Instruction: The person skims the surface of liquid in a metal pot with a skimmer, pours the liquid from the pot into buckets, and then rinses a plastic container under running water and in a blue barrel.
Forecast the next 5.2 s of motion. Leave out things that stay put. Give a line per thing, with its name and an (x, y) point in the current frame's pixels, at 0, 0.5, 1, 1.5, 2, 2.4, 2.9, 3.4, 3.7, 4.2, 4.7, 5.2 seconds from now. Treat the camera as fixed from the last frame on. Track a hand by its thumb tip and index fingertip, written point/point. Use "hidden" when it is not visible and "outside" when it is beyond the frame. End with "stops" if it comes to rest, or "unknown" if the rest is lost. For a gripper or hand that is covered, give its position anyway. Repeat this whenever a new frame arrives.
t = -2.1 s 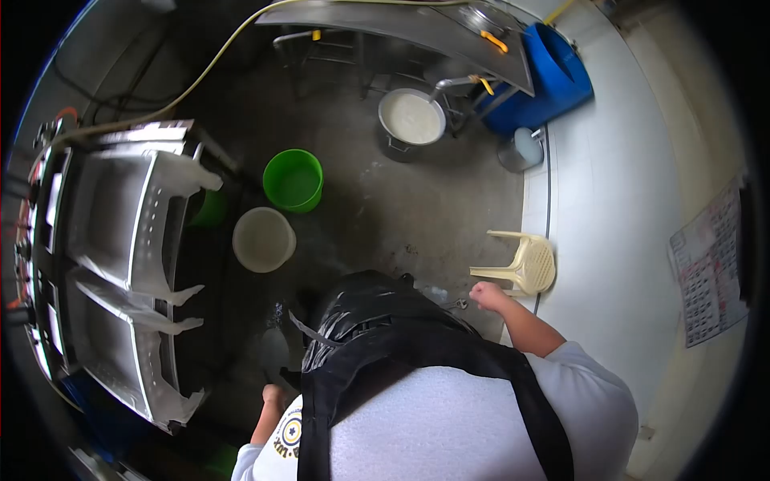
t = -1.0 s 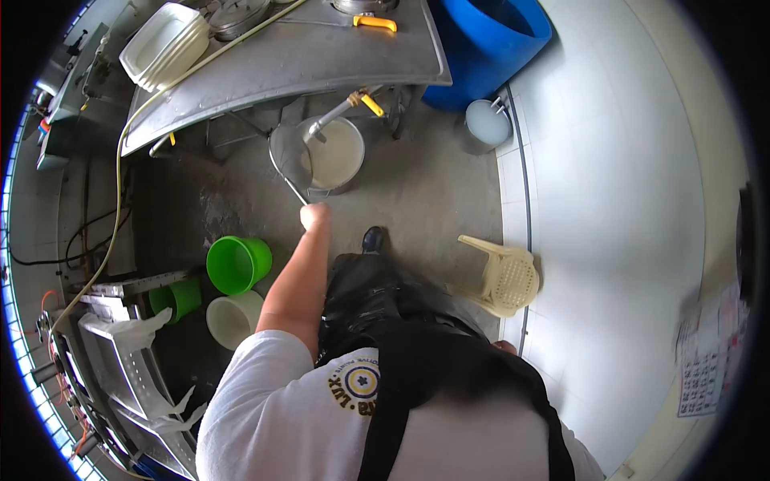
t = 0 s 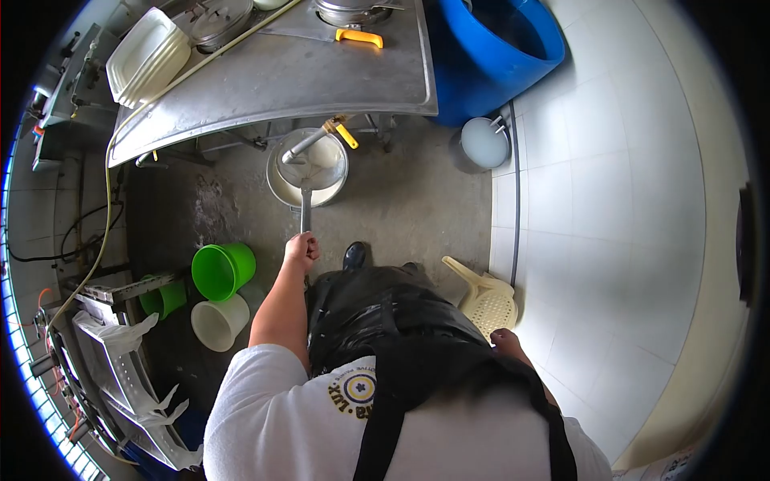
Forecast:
metal mesh skimmer: (310, 171) (317, 185) (468, 170) (491, 143) stops
white plastic jug scoop: hidden hidden (459, 2) (459, 2) (459, 2) (459, 2) (459, 2) (459, 2) (459, 2) (460, 3) (481, 26) (491, 34)
left hand: (311, 233)/(309, 237) (326, 270)/(328, 277) (490, 203)/(494, 219) (474, 95)/(465, 104) (408, 32)/(401, 36) (412, 23)/(402, 29) (430, 19)/(419, 28) (433, 49)/(424, 60) (435, 6)/(424, 8) (441, 4)/(427, 8) (446, 24)/(434, 30) (456, 56)/(442, 62)
right hand: (491, 335)/(493, 334) (508, 335)/(507, 336) (501, 203)/(493, 206) (585, 73)/(581, 74) (533, 11)/(530, 13) (491, 4)/(486, 10) outside outside (456, 5)/(458, 23) (462, 18)/(456, 21) (471, 17)/(471, 11) (485, 23)/(488, 24)

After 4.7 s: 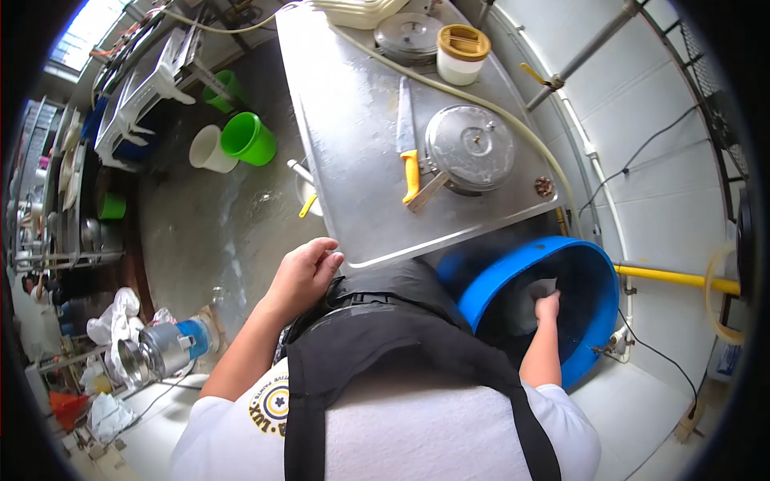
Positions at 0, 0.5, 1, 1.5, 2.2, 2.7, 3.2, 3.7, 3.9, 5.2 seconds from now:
white plastic jug scoop: (529, 303) (516, 316) (477, 396) (341, 374) (199, 274) (159, 209) (288, 58) (315, 35) stops
green plastic bucket: (248, 138) (248, 138) (248, 138) (248, 138) (248, 138) (248, 138) (248, 138) (248, 138) (248, 138) (240, 155)
white plastic bucket: (212, 149) (212, 149) (212, 149) (212, 149) (212, 149) (212, 149) (212, 149) (212, 149) (212, 149) (193, 177)
left hand: (339, 257)/(334, 247) (295, 275)/(294, 264) (241, 287)/(245, 276) (251, 306)/(254, 297) (225, 244)/(228, 244) (181, 215)/(184, 215) (155, 279)/(157, 289) (166, 211)/(168, 219) (180, 179)/(184, 188) (181, 194)/(183, 194)
right hand: (534, 288)/(549, 286) (526, 306)/(530, 310) (496, 438)/(500, 434) (346, 376)/(370, 369) (178, 268)/(185, 261) (142, 206)/(146, 191) (269, 36)/(289, 25) (241, 129)/(253, 129) (230, 161)/(241, 164) (235, 149)/(242, 149)

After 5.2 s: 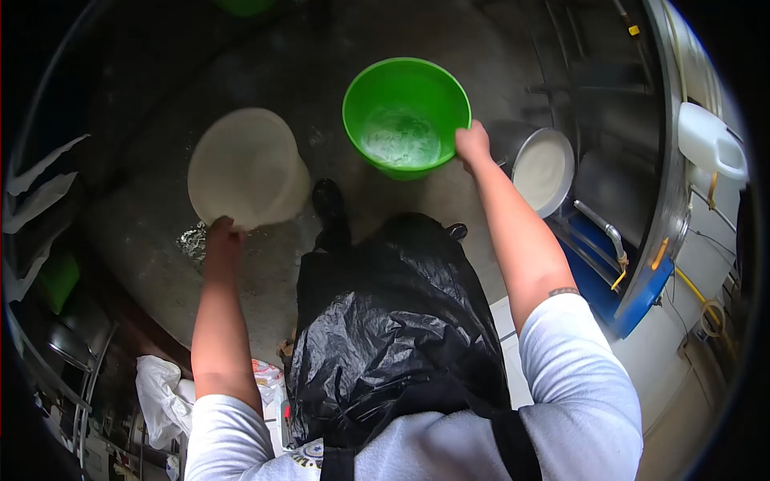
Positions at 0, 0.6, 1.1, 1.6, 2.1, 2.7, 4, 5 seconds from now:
green plastic bucket: (405, 117) (414, 99) (426, 104) stops
white plastic bucket: (247, 170) (276, 140) (324, 142) stops
large metal pot: (537, 171) (537, 171) (537, 171) (531, 179) (519, 179) (453, 200) (457, 232) (449, 214)
left hand: (231, 221)/(234, 216) (282, 186)/(283, 179) (433, 185)/(425, 193) (497, 159)/(500, 178) (480, 175)/(486, 191) (397, 199)/(403, 203) (378, 225)/(378, 227) (372, 214)/(378, 222)
right hand: (458, 130)/(463, 125) (455, 130)/(456, 125) (471, 209)/(468, 207) (509, 264)/(506, 265) (534, 229)/(534, 227) (509, 170)/(495, 177) (523, 222)/(512, 218) (515, 202)/(505, 197)

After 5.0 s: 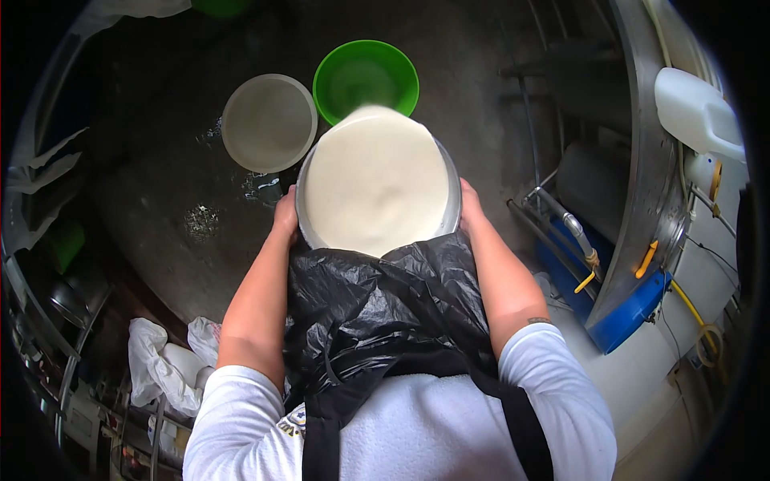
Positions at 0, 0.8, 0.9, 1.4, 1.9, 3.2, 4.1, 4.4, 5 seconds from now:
left hand: (292, 184)/(305, 194) (291, 180)/(300, 197) (291, 179)/(299, 195) (295, 178)/(302, 192) (294, 177)/(296, 193) (298, 175)/(307, 186) stops

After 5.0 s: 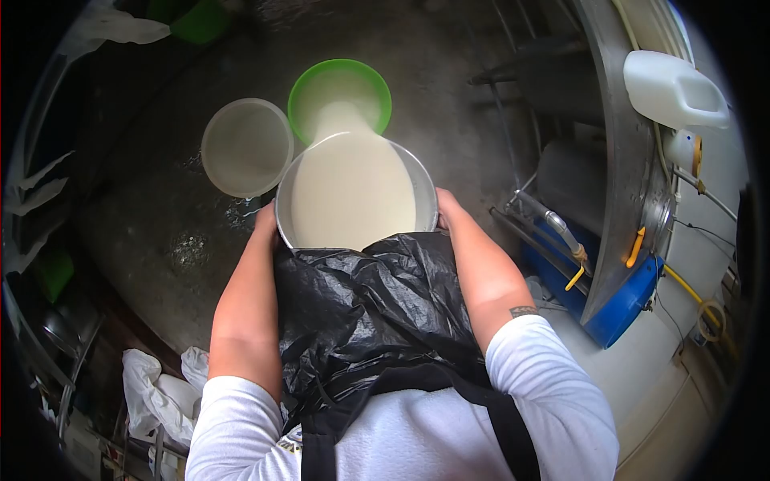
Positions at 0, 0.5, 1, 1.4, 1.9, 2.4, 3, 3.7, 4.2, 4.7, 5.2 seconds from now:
large metal pot: (356, 202) (357, 203) (356, 204) (357, 204) (356, 206) (340, 205) (332, 195) (335, 192) (337, 191) (343, 189) (344, 187)
left hand: (281, 195)/(290, 202) (281, 196)/(289, 204) (281, 196)/(289, 204) (282, 197)/(290, 204) (281, 202)/(288, 210) (274, 228)/(286, 230) (281, 231)/(294, 229) (284, 224)/(299, 223) (288, 224)/(302, 223) (290, 220)/(305, 220) (289, 216)/(305, 221)
right hand: (423, 188)/(414, 192) (423, 189)/(414, 192) (422, 188)/(413, 192) (422, 188)/(413, 193) (422, 187)/(413, 190) (398, 159)/(394, 164) (377, 147)/(381, 151) (377, 146)/(383, 152) (380, 146)/(383, 153) (396, 147)/(399, 156) (401, 148)/(406, 153)

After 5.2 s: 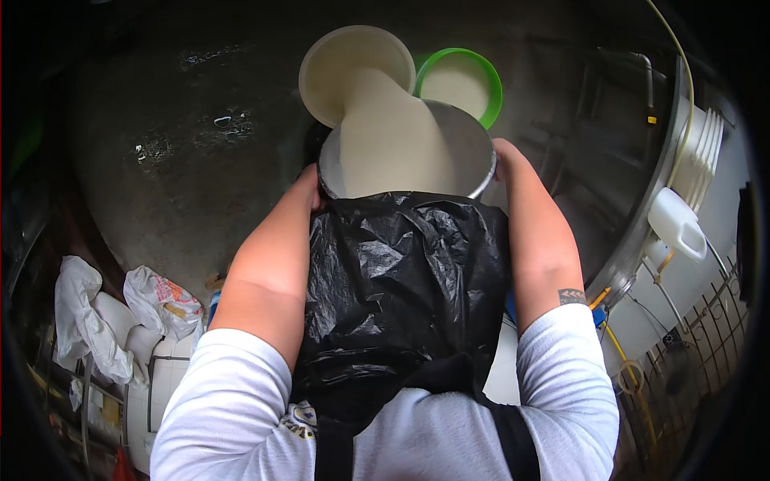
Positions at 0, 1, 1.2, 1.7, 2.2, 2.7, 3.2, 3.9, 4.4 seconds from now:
large metal pot: (407, 156) (406, 154) (406, 152) (408, 149) (408, 146) (410, 141) (414, 138) (418, 138) (407, 204)
left hand: (335, 160)/(346, 171) (331, 156)/(341, 169) (334, 154)/(345, 165) (337, 153)/(347, 166) (335, 155)/(345, 166) (334, 156)/(344, 166) (343, 162)/(354, 172) (342, 170)/(348, 179) (347, 150)/(348, 163)
right hand: (472, 148)/(476, 154) (475, 150)/(481, 159) (477, 150)/(483, 160) (479, 151)/(488, 160) (481, 149)/(490, 158) (484, 140)/(493, 151) (494, 139)/(505, 148) (500, 130)/(511, 140) (468, 225)/(461, 222)

